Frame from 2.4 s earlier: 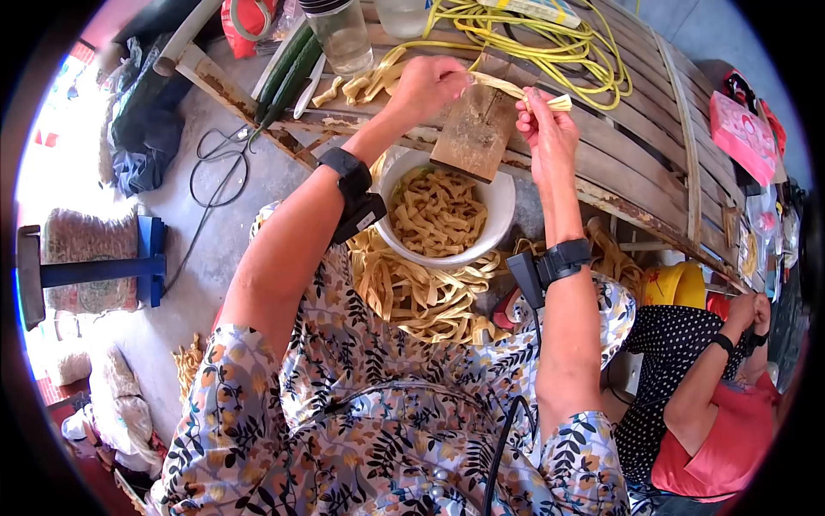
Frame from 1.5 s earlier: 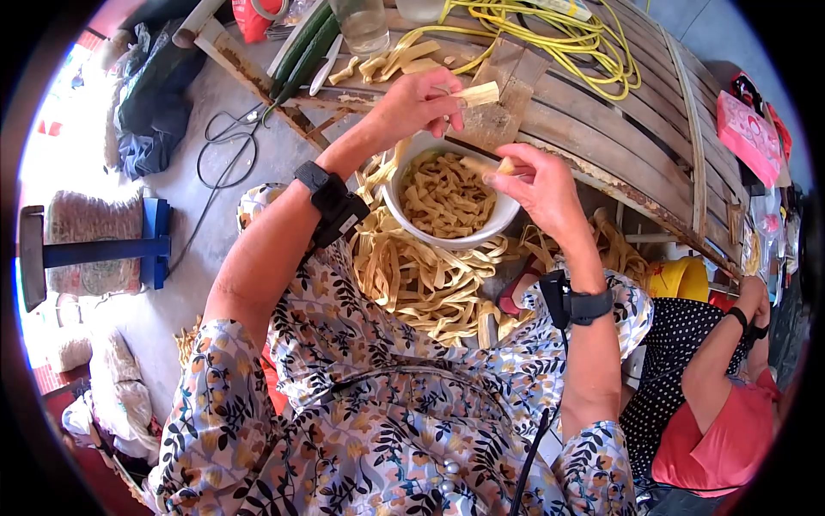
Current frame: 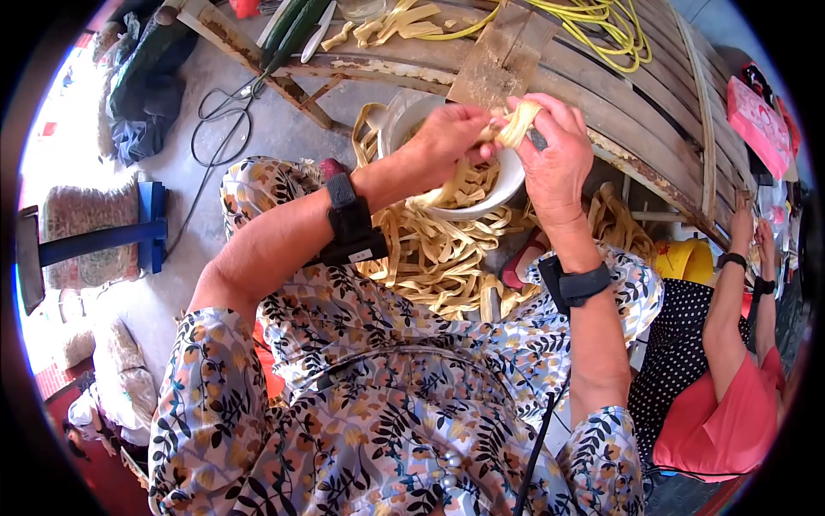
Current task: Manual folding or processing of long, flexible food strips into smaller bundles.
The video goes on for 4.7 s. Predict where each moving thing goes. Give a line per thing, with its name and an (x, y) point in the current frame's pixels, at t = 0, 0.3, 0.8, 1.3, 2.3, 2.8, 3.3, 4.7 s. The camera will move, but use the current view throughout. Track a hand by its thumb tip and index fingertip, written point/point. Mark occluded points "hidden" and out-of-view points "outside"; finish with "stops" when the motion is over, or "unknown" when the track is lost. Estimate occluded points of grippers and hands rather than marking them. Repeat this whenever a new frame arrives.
long pale yellow tofu skin strip: (496, 130) (495, 132) (503, 122) (496, 131) (493, 46) (503, 26) (479, 25) (498, 139)
left hand: (501, 121)/(511, 129) (506, 121)/(500, 123) (504, 110)/(504, 121) (491, 131)/(493, 152) (473, 39)/(467, 50) (487, 20)/(483, 28) (468, 29)/(466, 41) (499, 132)/(511, 135)
right hand: (498, 130)/(510, 106) (496, 130)/(498, 124) (553, 108)/(549, 97) (510, 128)/(503, 118) (549, 57)/(540, 57) (553, 39)/(548, 39) (548, 64)/(542, 65) (535, 163)/(495, 161)

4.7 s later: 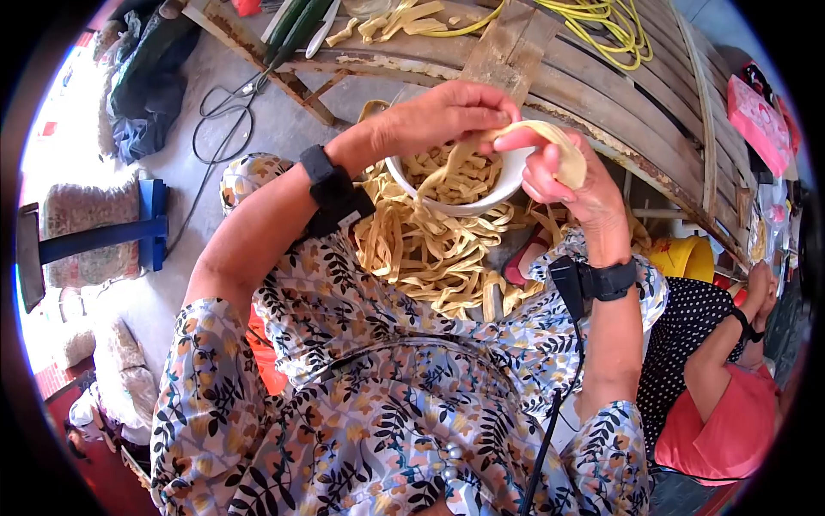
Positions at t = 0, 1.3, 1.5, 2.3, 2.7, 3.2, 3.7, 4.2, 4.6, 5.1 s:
long pale yellow tofu skin strip: (503, 130) (496, 124) (508, 123) (507, 119) (515, 119) (506, 120) (503, 111) (505, 20) (507, 18) (472, 22)
left hand: (503, 123)/(515, 127) (495, 126)/(494, 117) (511, 109)/(517, 119) (519, 127)/(522, 143) (516, 129)/(518, 146) (496, 121)/(496, 139) (484, 111)/(485, 131) (487, 17)/(486, 23) (490, 15)/(486, 20) (463, 24)/(465, 37)
right hand: (541, 152)/(501, 151) (502, 135)/(499, 128) (546, 112)/(540, 103) (530, 108)/(524, 113) (554, 99)/(544, 97) (535, 115)/(529, 109) (539, 108)/(529, 103) (563, 37)/(556, 38) (560, 33)/(555, 36) (562, 65)/(551, 68)

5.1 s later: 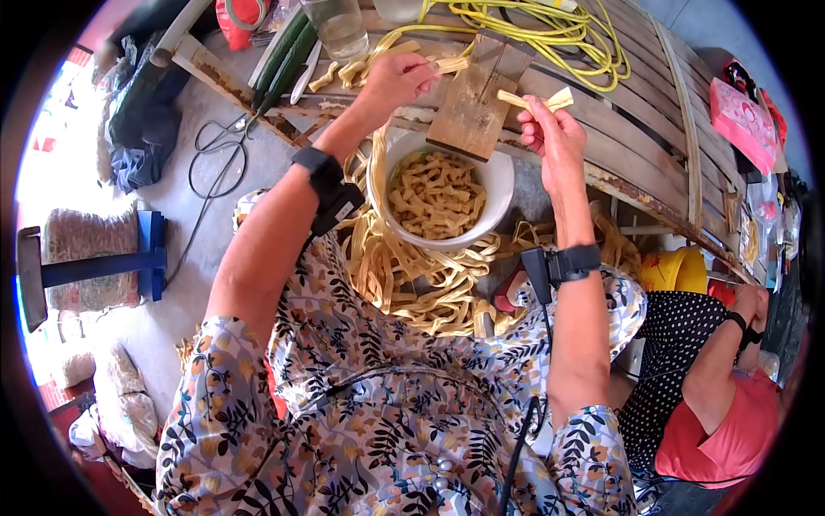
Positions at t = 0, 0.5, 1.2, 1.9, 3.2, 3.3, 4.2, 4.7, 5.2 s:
long pale yellow tofu skin strip: (446, 66) (466, 124) (453, 182) (468, 171) (482, 168) (482, 174) (481, 160) stops
left hand: (437, 69)/(440, 80) (451, 133)/(458, 129) (459, 158)/(454, 164) (472, 154)/(485, 165) (470, 170)/(471, 192) (472, 171)/(472, 193) (489, 169)/(484, 185) (483, 159)/(483, 181) (491, 172)/(493, 182)
right hand: (531, 102)/(522, 105) (521, 136)/(512, 137) (471, 205)/(444, 209) (476, 168)/(489, 146) (498, 157)/(490, 154) (491, 161)/(485, 156) (492, 147)/(489, 149) (507, 137)/(500, 140) (505, 136)/(496, 139)

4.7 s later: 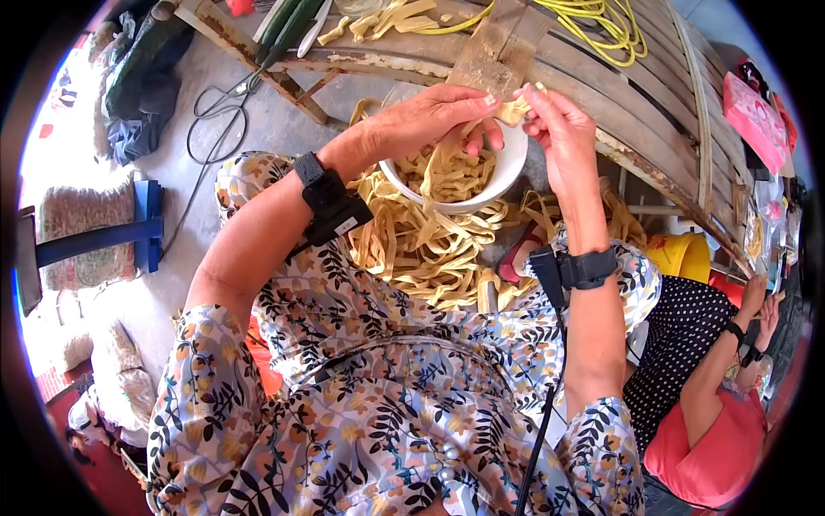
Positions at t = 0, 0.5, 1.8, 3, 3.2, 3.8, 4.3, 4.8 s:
long pale yellow tofu skin strip: (503, 115) (506, 115) (485, 13) (506, 136) (473, 146) (490, 133) (490, 120) (484, 129)
left hand: (506, 110)/(503, 135) (512, 127)/(512, 139) (455, 7)/(452, 13) (485, 133)/(494, 120) (464, 116)/(461, 113) (500, 129)/(509, 144) (500, 121)/(484, 112) (488, 109)/(489, 106)
right hand: (530, 93)/(521, 95) (528, 91)/(517, 95) (546, 35)/(544, 34) (510, 119)/(501, 128) (483, 158)/(470, 164) (487, 123)/(491, 99) (490, 131)/(495, 125) (497, 123)/(501, 119)

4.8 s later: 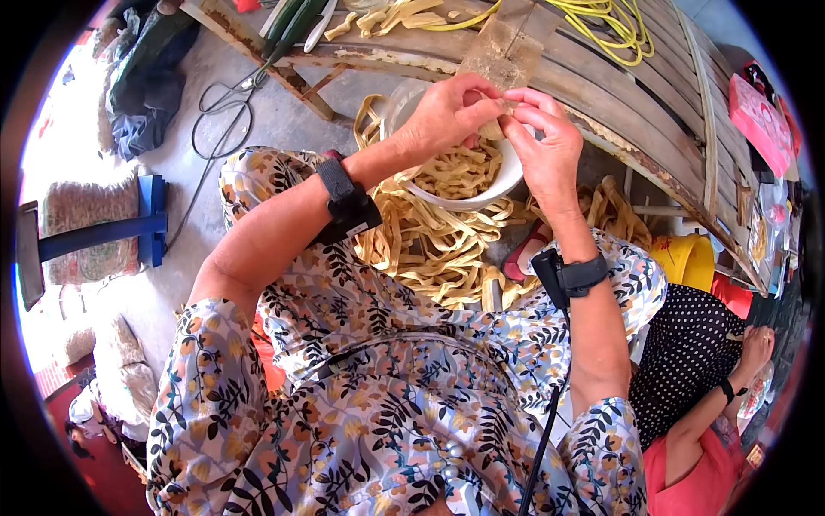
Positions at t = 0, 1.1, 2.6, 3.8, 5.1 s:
long pale yellow tofu skin strip: (492, 126) (503, 123) (498, 120) (507, 23) (498, 24)
left hand: (496, 107)/(497, 103) (493, 122)/(494, 145) (509, 138)/(500, 125) (486, 24)/(480, 34) (482, 24)/(477, 29)
right hand: (505, 121)/(510, 117) (514, 119)/(509, 112) (522, 105)/(523, 122) (557, 38)/(553, 38) (546, 43)/(542, 47)

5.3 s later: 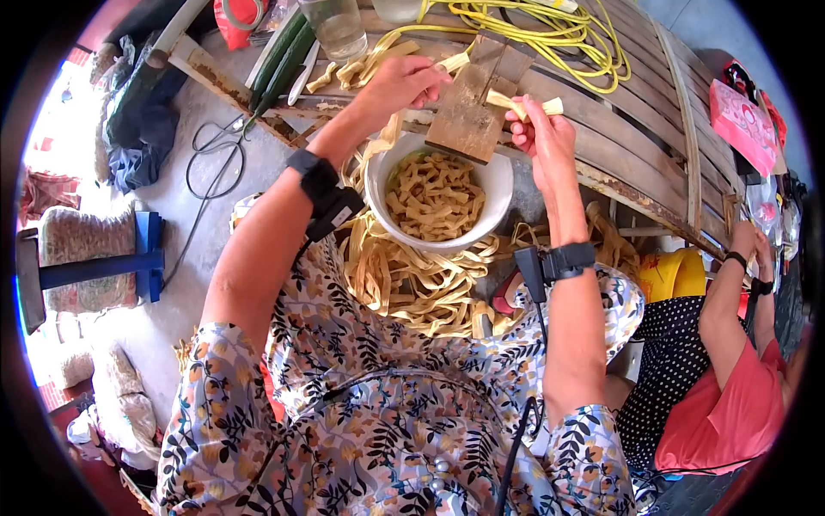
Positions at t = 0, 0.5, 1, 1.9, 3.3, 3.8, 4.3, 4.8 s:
long pale yellow tofu skin strip: (451, 63) (488, 162) (463, 190) (473, 171) (469, 178) (473, 168) (471, 162) (468, 162)
left hand: (442, 76)/(447, 86) (460, 163)/(471, 154) (444, 162)/(446, 157) (469, 159)/(468, 161) (459, 185)/(455, 200) (482, 180)/(478, 185) (461, 168)/(467, 181) (455, 162)/(462, 180)
right hand: (527, 99)/(515, 104) (512, 135)/(509, 136) (474, 209)/(453, 214) (467, 173)/(467, 163) (497, 161)/(491, 159) (491, 157)/(484, 155) (506, 147)/(499, 144) (500, 152)/(487, 150)

